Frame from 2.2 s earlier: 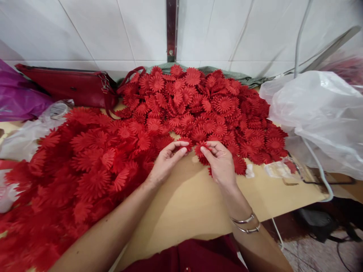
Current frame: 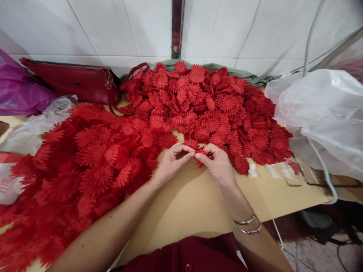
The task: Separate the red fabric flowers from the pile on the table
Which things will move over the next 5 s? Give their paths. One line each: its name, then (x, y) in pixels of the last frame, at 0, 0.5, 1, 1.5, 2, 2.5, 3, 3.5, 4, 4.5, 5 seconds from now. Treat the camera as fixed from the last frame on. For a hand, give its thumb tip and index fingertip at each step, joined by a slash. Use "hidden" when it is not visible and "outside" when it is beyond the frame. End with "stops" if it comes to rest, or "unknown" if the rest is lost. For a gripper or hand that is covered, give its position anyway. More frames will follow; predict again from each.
red fabric flower stack: (200, 156) (195, 149) (179, 149) (185, 140) (186, 140) (188, 142) (210, 134) (202, 139) (195, 145) (189, 145) (204, 143)
red fabric flower: hidden hidden hidden hidden hidden hidden (188, 142) (182, 135) (184, 136) hidden hidden
left hand: (194, 152)/(192, 153) (193, 149)/(195, 149) (193, 150)/(188, 137) (186, 145)/(184, 141) (190, 149)/(185, 143) (190, 148)/(187, 144) (185, 145)/(180, 135) (180, 143)/(184, 138) (189, 145)/(189, 140) (193, 151)/(192, 152) (182, 143)/(182, 146)
right hand: (196, 153)/(203, 158) (198, 149)/(199, 148) (183, 148)/(172, 135) (189, 144)/(188, 141) (192, 142)/(189, 144) (194, 142)/(193, 146) (216, 131)/(217, 134) (202, 136)/(207, 130) (191, 140)/(196, 139) (188, 141)/(194, 143) (204, 132)/(206, 137)

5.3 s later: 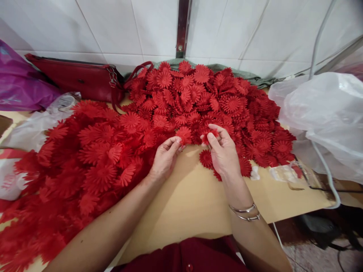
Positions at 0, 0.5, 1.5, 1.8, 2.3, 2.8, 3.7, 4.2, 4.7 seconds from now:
red fabric flower stack: (210, 138) (206, 140) (213, 141) (204, 137) (191, 142) (188, 145) (182, 135) (183, 135) (192, 140)
red fabric flower: (184, 136) (182, 131) (180, 129) (180, 129) hidden hidden hidden hidden hidden
left hand: (181, 140)/(181, 140) (187, 143)/(186, 137) (184, 145)/(181, 133) (181, 145)/(183, 133) (190, 146)/(189, 143) (188, 143)/(181, 148) (189, 145)/(181, 140) (184, 142)/(177, 135) (192, 149)/(184, 137)
right hand: (209, 132)/(211, 127) (201, 138)/(203, 139) (218, 128)/(211, 140) (203, 138)/(202, 133) (191, 144)/(193, 142) (186, 150)/(191, 143) (212, 135)/(215, 133) (198, 142)/(197, 135) (196, 141)/(196, 137)

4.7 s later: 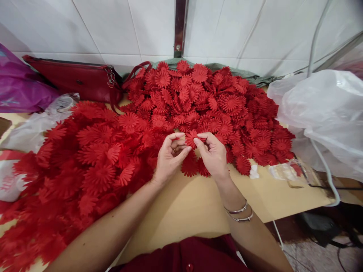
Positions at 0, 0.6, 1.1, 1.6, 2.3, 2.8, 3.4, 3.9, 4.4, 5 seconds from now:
red fabric flower stack: (191, 139) (187, 140) (207, 136) (203, 137) (187, 139) (189, 141) (187, 141) (194, 139) (213, 132) (204, 141)
red fabric flower: hidden hidden (186, 140) (176, 134) hidden hidden hidden hidden hidden hidden
left hand: (191, 148)/(183, 136) (189, 146)/(181, 136) (182, 142)/(176, 133) (173, 139)/(175, 134) (187, 146)/(180, 135) (189, 148)/(183, 138) (190, 147)/(183, 137) (189, 146)/(183, 136) (181, 141)/(174, 132) (183, 143)/(185, 137)
right hand: (195, 140)/(195, 136) (191, 143)/(190, 144) (212, 132)/(212, 138) (205, 134)/(205, 133) (189, 144)/(190, 142) (194, 143)/(192, 145) (192, 144)/(193, 146) (202, 136)/(202, 141) (222, 127)/(217, 132) (200, 138)/(204, 135)

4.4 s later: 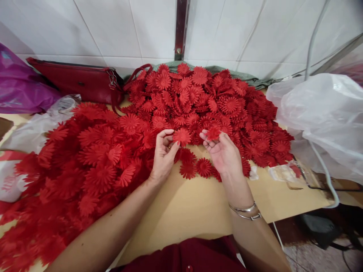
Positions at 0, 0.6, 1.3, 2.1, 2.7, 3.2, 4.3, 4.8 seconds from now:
red fabric flower stack: (213, 134) (204, 142) (192, 146) (191, 143) (176, 139) (179, 136) (191, 143) (209, 140)
red fabric flower: hidden hidden hidden hidden (194, 153) (192, 164) stops
left hand: (181, 142)/(174, 133) (184, 144)/(186, 138) (188, 144)/(186, 144) (191, 147)/(189, 145) (175, 142)/(175, 136) (179, 142)/(172, 133) (188, 147)/(183, 138) (181, 142)/(177, 138)
right hand: (222, 129)/(217, 134) (201, 140)/(204, 137) (196, 140)/(191, 142) (192, 144)/(197, 152) (197, 140)/(198, 152) (197, 140)/(195, 141) (198, 141)/(200, 147) (211, 133)/(212, 139)

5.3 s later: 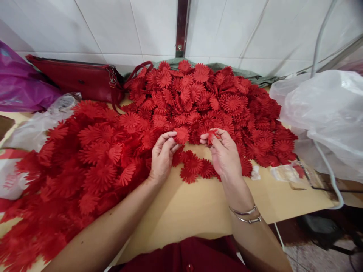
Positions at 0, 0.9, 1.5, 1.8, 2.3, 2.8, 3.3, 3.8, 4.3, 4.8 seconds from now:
red fabric flower stack: (212, 138) (188, 139) (210, 135) (205, 136) (199, 142) (189, 145) hidden hidden hidden hidden
red fabric flower: hidden hidden (181, 134) (176, 133) (177, 130) (177, 127) (169, 123) hidden hidden hidden
red fabric flower stack: (207, 169) (207, 169) (207, 169) (207, 169) (207, 169) (207, 169) (207, 169) (206, 169) (196, 163) (208, 150)
left hand: (175, 138)/(175, 135) (190, 146)/(183, 137) (177, 139)/(172, 133) (172, 139)/(175, 135) (186, 145)/(180, 130) (185, 143)/(180, 130) (176, 149)/(174, 130) (211, 178)/(222, 165) (182, 147)/(184, 138) (184, 151)/(178, 133)
right hand: (210, 133)/(212, 133) (195, 142)/(193, 146) (215, 131)/(217, 134) (213, 131)/(209, 131) (194, 142)/(200, 141) (190, 144)/(198, 148) (196, 142)/(198, 142) (248, 126)/(240, 129) (192, 158)/(195, 151) (205, 145)/(201, 142)

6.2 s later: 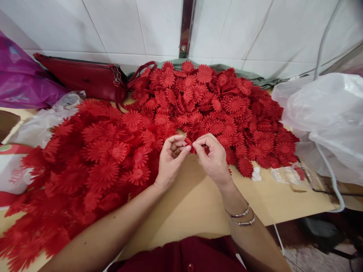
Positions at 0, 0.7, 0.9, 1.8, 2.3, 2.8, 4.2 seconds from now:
red fabric flower stack: (191, 144) (189, 142) (189, 142) (204, 135) (199, 141) (194, 145) (202, 150)
left hand: (192, 148)/(183, 139) (192, 147)/(186, 146) (188, 145)/(189, 146) (175, 139)/(176, 140) (186, 144)/(184, 131) (195, 148)/(193, 142) (193, 151)/(193, 139)
right hand: (196, 143)/(196, 149) (194, 145)/(194, 145) (192, 146)/(192, 146) (221, 129)/(211, 131) (200, 140)/(203, 136) (192, 144)/(198, 144) (195, 143)/(201, 147)

